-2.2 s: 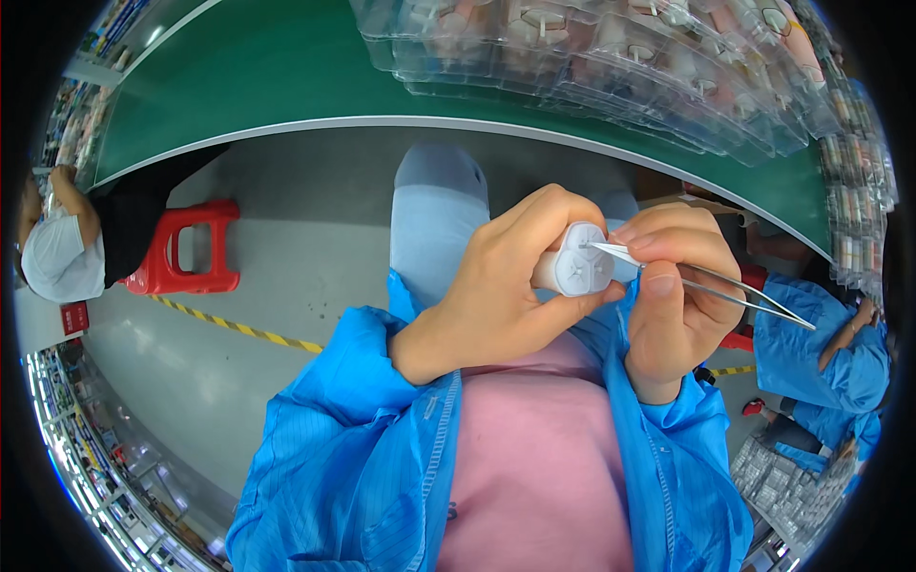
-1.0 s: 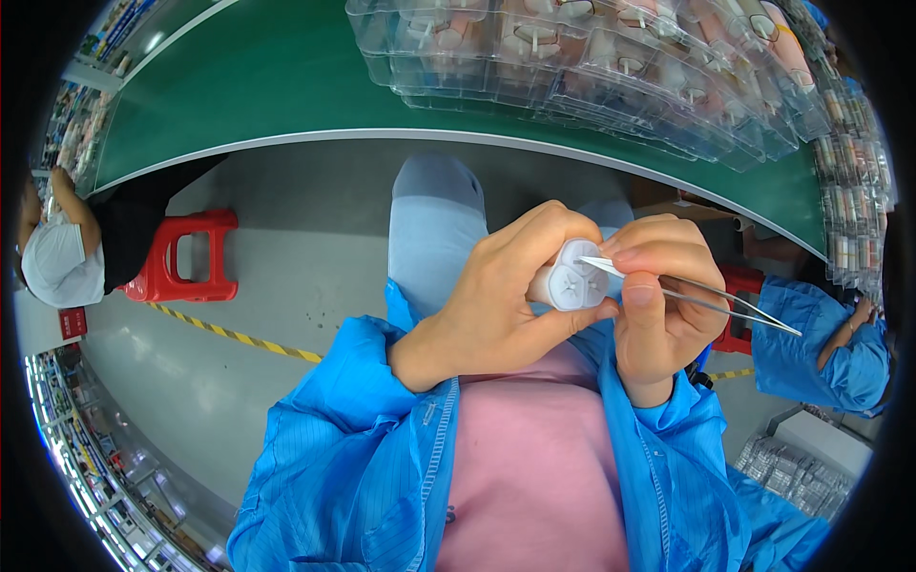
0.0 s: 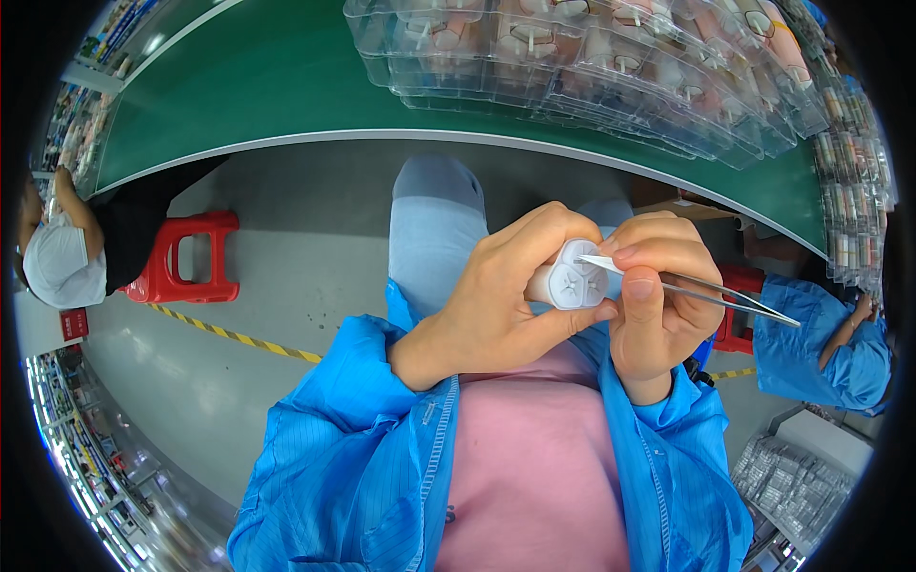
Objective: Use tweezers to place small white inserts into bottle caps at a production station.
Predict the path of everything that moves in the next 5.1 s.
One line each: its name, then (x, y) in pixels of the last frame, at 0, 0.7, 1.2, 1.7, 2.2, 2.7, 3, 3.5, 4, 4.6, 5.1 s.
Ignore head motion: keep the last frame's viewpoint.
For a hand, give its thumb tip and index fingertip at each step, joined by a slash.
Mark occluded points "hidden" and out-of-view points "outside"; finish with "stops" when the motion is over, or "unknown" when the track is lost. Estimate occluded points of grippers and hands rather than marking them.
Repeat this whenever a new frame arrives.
white-tipped metal tweezers: (690, 287) (691, 286) (690, 285) (692, 281) (695, 261) (744, 279) (745, 298) (734, 307) (754, 284) (757, 277) outside
bundle of three white-capped bottles: (570, 277) (571, 278) (568, 274) (548, 256) (550, 231) (578, 231) (590, 249) (588, 263) (616, 251) (576, 262) (563, 282)
left hand: (604, 315)/(600, 252) (605, 314)/(603, 255) (606, 309)/(597, 248) (592, 281)/(576, 230) (600, 265)/(577, 213) (625, 265)/(606, 209) (637, 284)/(630, 225) (628, 298)/(628, 240) (642, 282)/(651, 228) (615, 297)/(610, 242) (598, 315)/(593, 262)
right hand: (614, 272)/(622, 252) (621, 275)/(624, 254) (633, 277)/(635, 249) (650, 283)/(640, 248) (662, 257)/(642, 240) (708, 283)/(693, 243) (673, 293)/(681, 263) (656, 296)/(664, 275) (678, 274)/(687, 252) (708, 277)/(686, 259) outside

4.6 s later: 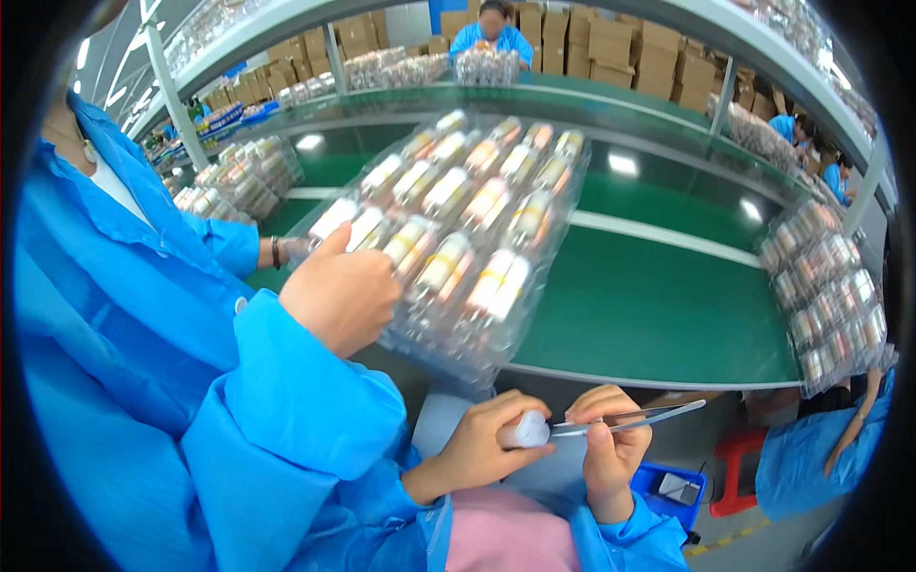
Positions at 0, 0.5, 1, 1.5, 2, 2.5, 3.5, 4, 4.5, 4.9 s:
white-tipped metal tweezers: (630, 419) (575, 174) (499, 119) (467, 121) (573, 148) (601, 196) (578, 290) (634, 321) (616, 333) (608, 358)
bundle of three white-capped bottles: (524, 430) (521, 446) (511, 438) (510, 437) (510, 436) (516, 457) (491, 423) (506, 373) (508, 364) (523, 381)
left hand: (550, 451)/(544, 418) (544, 466)/(540, 434) (507, 356)/(502, 344) (469, 226)/(467, 240) (532, 454)/(527, 423) (540, 477)/(536, 446) (523, 436)/(504, 411) (546, 388)/(520, 359) (544, 383)/(525, 342) (553, 395)/(530, 365)
right hand: (589, 424)/(579, 419) (577, 203)/(569, 207) (513, 144)/(507, 141) (469, 128)/(473, 119) (552, 160)/(557, 165) (572, 207)/(566, 208) (586, 256)/(558, 279) (620, 316)/(611, 304) (610, 329)/(595, 319) (606, 355)/(594, 342)

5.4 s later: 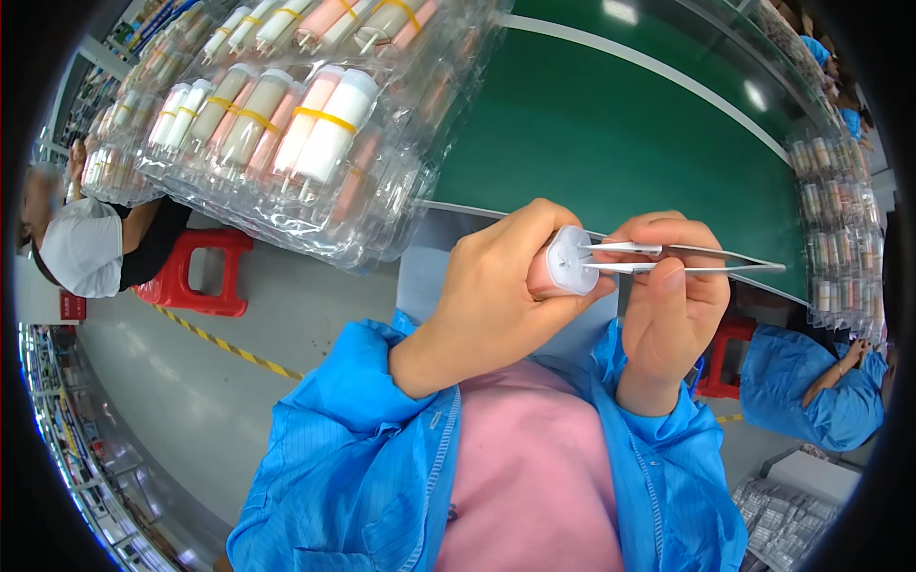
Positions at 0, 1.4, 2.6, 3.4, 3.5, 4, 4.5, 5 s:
white-tipped metal tweezers: (683, 259) (681, 286) (704, 269) (708, 159) (693, 151) (683, 156) (678, 151) (697, 169)
bundle of three white-capped bottles: (564, 263) (573, 275) (568, 283) outside outside hidden hidden hidden
bundle of three white-capped bottles: outside outside outside outside outside outside outside (638, 224)
left hand: (600, 282)/(580, 242) (608, 296)/(591, 254) (604, 318)/(587, 271) (346, 46)/outside outside outside outside (650, 296)/(590, 84)
right hand: (664, 269)/(646, 230) (638, 284)/(633, 263) (666, 268)/(657, 257) (681, 141)/(672, 143) (667, 134)/(660, 137) (658, 140)/(654, 145) (655, 137)/(652, 141) (684, 150)/(670, 144)

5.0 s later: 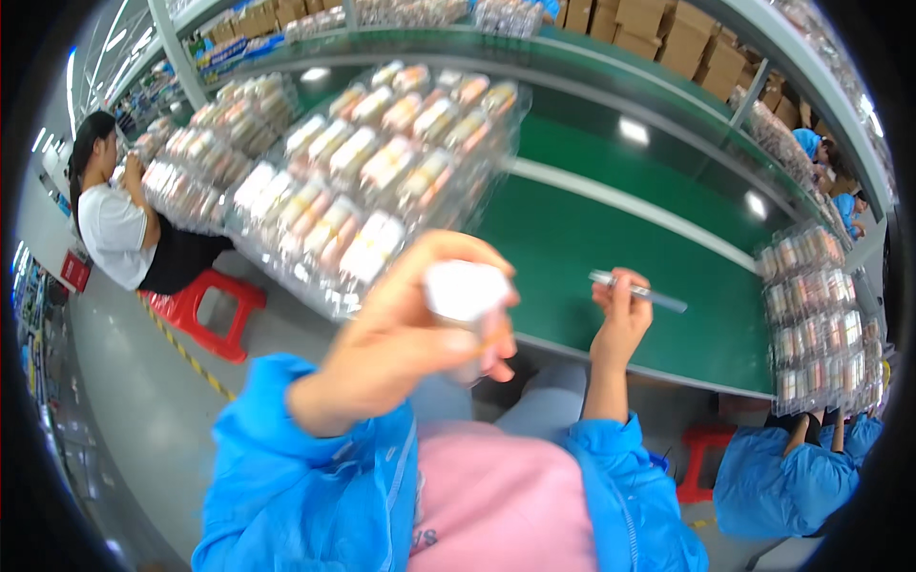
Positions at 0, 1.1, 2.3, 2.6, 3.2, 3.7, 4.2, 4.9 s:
white-tipped metal tweezers: (638, 292) (615, 355) (614, 362) (615, 362) (618, 368) (626, 369) (627, 353) (602, 376)
bundle of three white-capped bottles: (467, 307) (534, 365) (534, 373) (534, 376) (531, 377) (529, 372) (543, 359) (528, 359)
left hand: (476, 329)/(496, 258) (559, 379)/(547, 353) (560, 385)/(551, 362) (556, 390)/(547, 362) (551, 389)/(546, 362) (559, 390)/(545, 364) (559, 386)/(562, 343) (552, 385)/(544, 343)
right hand: (627, 277)/(618, 273) (569, 360)/(570, 341) (570, 366)/(573, 346) (574, 365)/(576, 349) (553, 367)/(563, 350) (593, 370)/(590, 351) (587, 354)/(591, 331) (552, 376)/(558, 354)

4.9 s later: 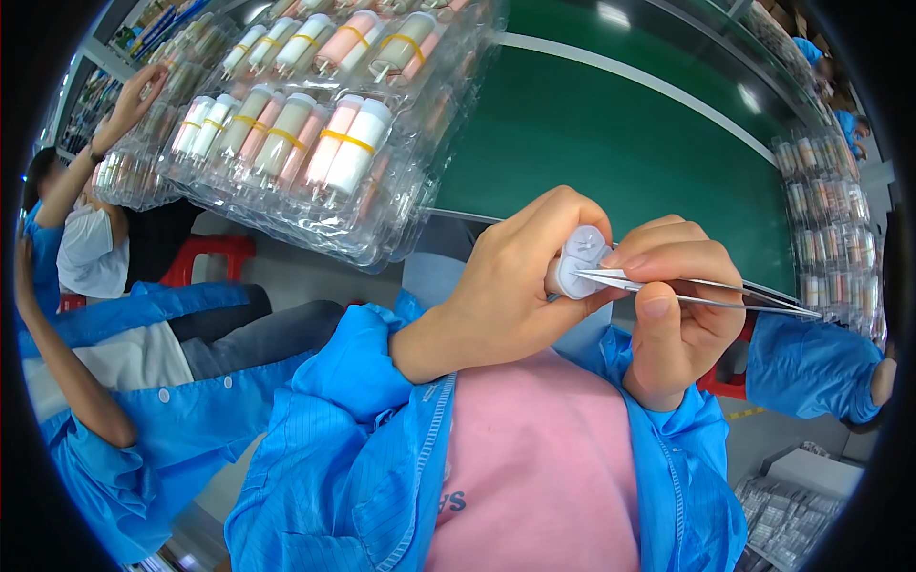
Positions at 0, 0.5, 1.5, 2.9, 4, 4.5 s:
white-tipped metal tweezers: (697, 292) (697, 295) (703, 303) (719, 305) (707, 294) (709, 303)
bundle of three white-capped bottles: (578, 265) (577, 266) (582, 273) (584, 287) stops
left hand: (610, 295)/(600, 244) (610, 298)/(597, 243) (616, 304)/(602, 254) (620, 322)/(608, 266) stops
right hand: (631, 292)/(635, 262) (628, 293)/(636, 268) (636, 297)/(643, 277) (667, 310)/(672, 273) (647, 288)/(652, 268) (625, 288)/(640, 271)

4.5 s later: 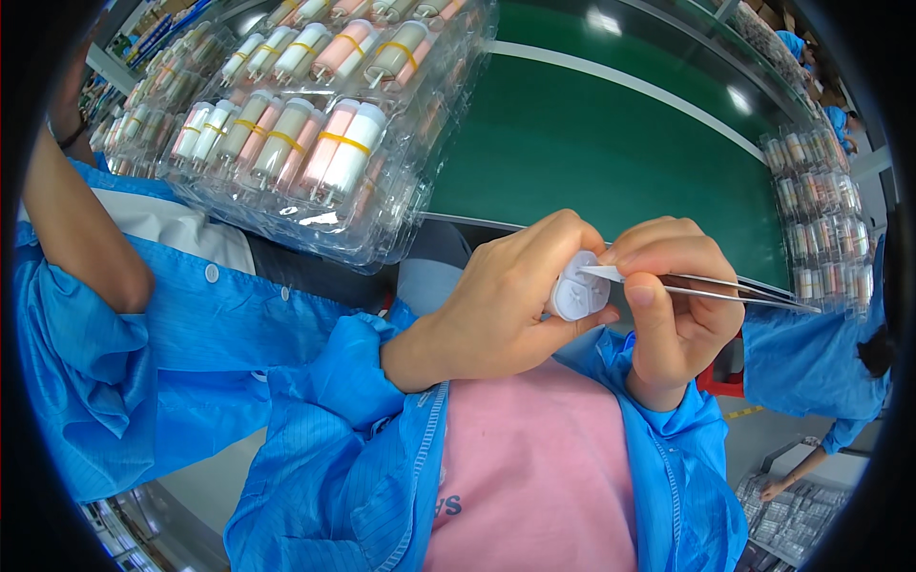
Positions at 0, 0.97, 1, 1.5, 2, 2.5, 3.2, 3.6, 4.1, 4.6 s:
bundle of three white-capped bottles: (578, 287) (571, 283) (571, 283) (578, 266) stops
left hand: (610, 318)/(595, 259) (610, 316)/(596, 259) (609, 316)/(597, 258) (606, 305)/(597, 242) (598, 295)/(599, 239) (598, 293)/(598, 240) (596, 291)/(597, 239) (576, 293)/(595, 236) (585, 285)/(593, 235) (574, 284)/(590, 233)
right hand: (616, 277)/(629, 260) (680, 289)/(662, 266) (673, 290)/(658, 266) (646, 283)/(650, 252) (614, 282)/(620, 256) (621, 274)/(625, 253) (604, 274)/(618, 260) (604, 277)/(619, 264) (632, 280)/(635, 260) (609, 282)/(620, 260)

